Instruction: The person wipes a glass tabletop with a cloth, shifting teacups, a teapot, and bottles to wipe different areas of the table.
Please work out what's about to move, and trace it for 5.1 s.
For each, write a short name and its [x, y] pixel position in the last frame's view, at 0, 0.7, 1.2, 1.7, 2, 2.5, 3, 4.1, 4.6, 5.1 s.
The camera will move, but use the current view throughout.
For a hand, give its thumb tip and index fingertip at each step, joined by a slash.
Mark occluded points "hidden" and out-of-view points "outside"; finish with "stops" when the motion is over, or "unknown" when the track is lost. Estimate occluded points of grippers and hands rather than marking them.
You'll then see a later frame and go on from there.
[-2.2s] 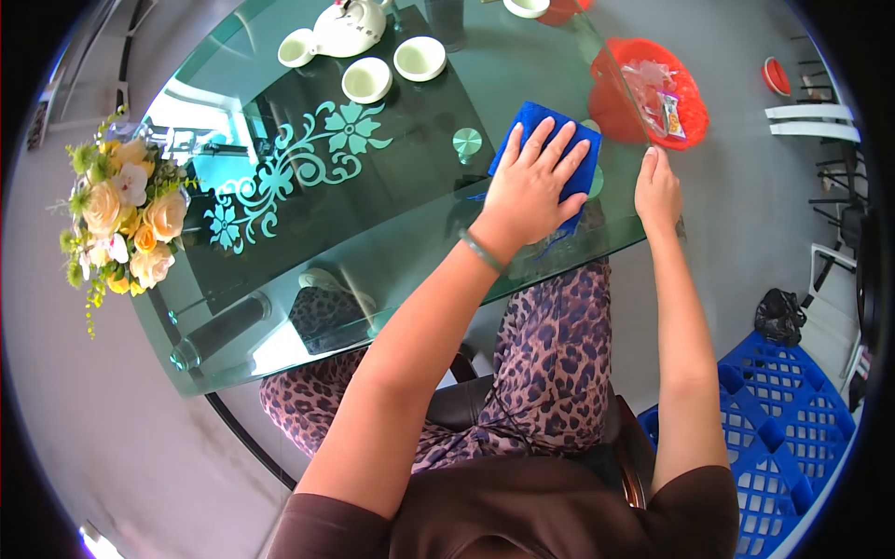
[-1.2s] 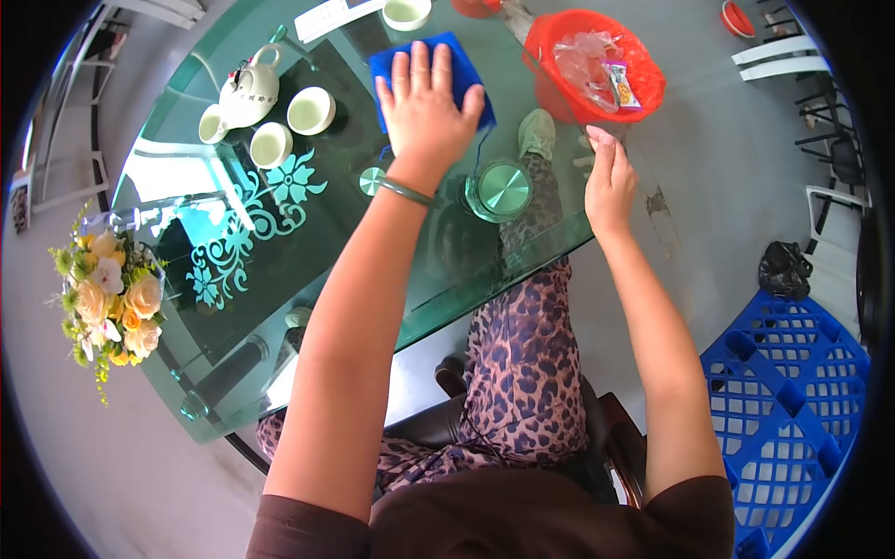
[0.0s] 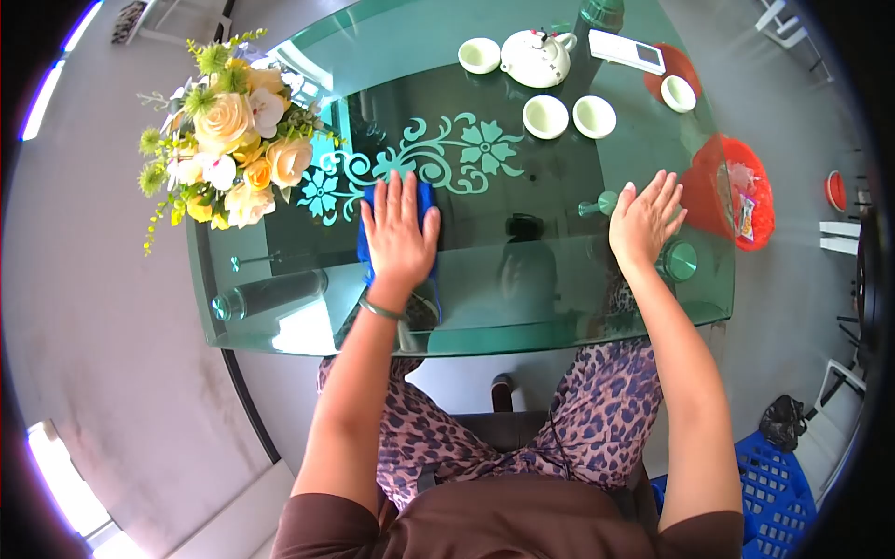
blue cloth: [399, 226] [402, 171] [354, 184] [342, 101] [419, 256] [388, 131] [435, 217] [364, 267] [296, 244] [393, 242]
left hand: [433, 209]/[408, 172] [433, 164]/[418, 126] [375, 172]/[355, 140] [357, 90]/[333, 78] [449, 261]/[432, 214] [407, 119]/[388, 93] [468, 209]/[452, 167] [386, 255]/[356, 226] [317, 219]/[279, 220] [389, 248]/[385, 230]

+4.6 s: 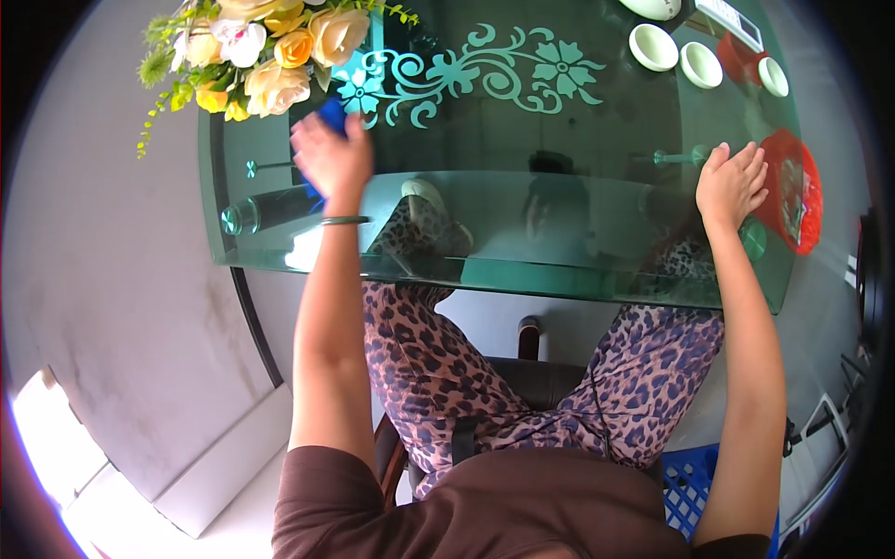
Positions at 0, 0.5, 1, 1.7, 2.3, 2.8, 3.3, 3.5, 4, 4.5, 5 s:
blue cloth: [329, 144] [468, 144] [470, 193] [301, 145] [459, 173] [415, 148] [583, 217] [377, 205] [470, 233] [473, 37] [534, 73]
left hand: [359, 116]/[310, 117] [462, 150]/[457, 128] [431, 168]/[396, 123] [298, 115]/[273, 117] [489, 172]/[480, 116] [446, 139]/[414, 97] [618, 228]/[618, 167] [400, 189]/[367, 155] [506, 228]/[481, 173] [509, 23]/outside [570, 73]/[564, 29]

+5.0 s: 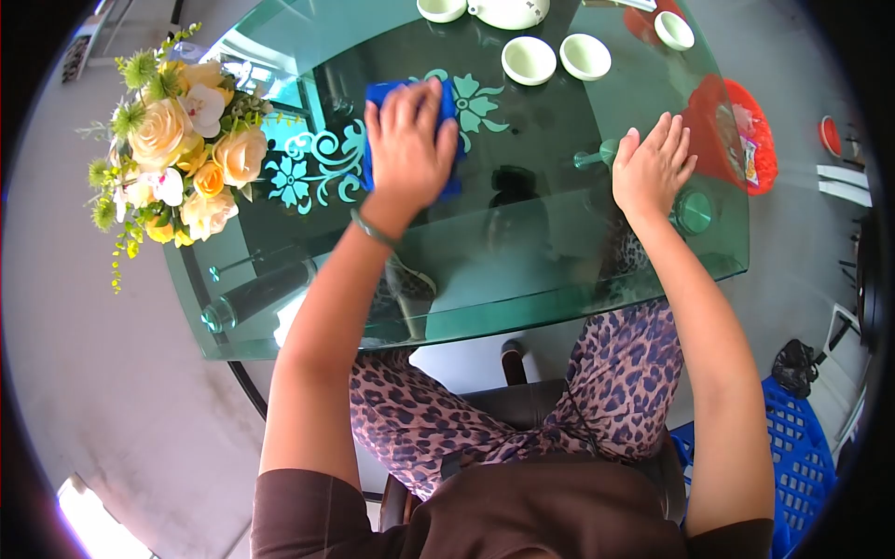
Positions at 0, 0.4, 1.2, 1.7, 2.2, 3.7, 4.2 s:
blue cloth: [413, 137] [397, 68] [443, 79] [474, 118] [499, 101] [442, 238] [362, 258]
white teacup: [529, 60] [529, 60] [529, 60] [534, 58] [562, 48] stops
white teacup: [585, 57] [585, 57] [585, 57] [585, 57] [613, 60] stops
left hand: [450, 121]/[433, 79] [422, 46]/[413, 18] [479, 63]/[472, 31] [513, 108]/[510, 70] [537, 90]/[533, 53] [469, 240]/[468, 193] [383, 230]/[351, 202]

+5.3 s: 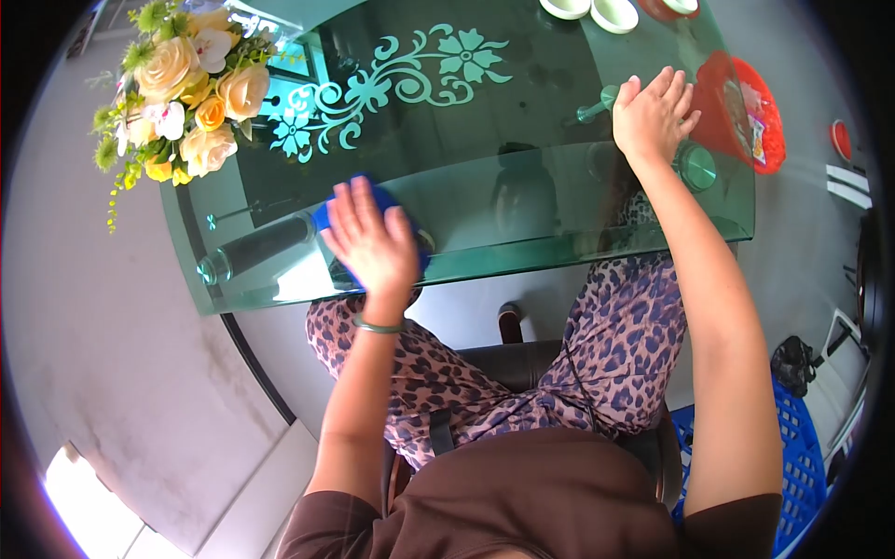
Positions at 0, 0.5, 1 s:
blue cloth: [372, 235] [430, 215] [298, 200]
left hand: [393, 210]/[359, 179] [465, 210]/[453, 162] [305, 173]/[274, 165]

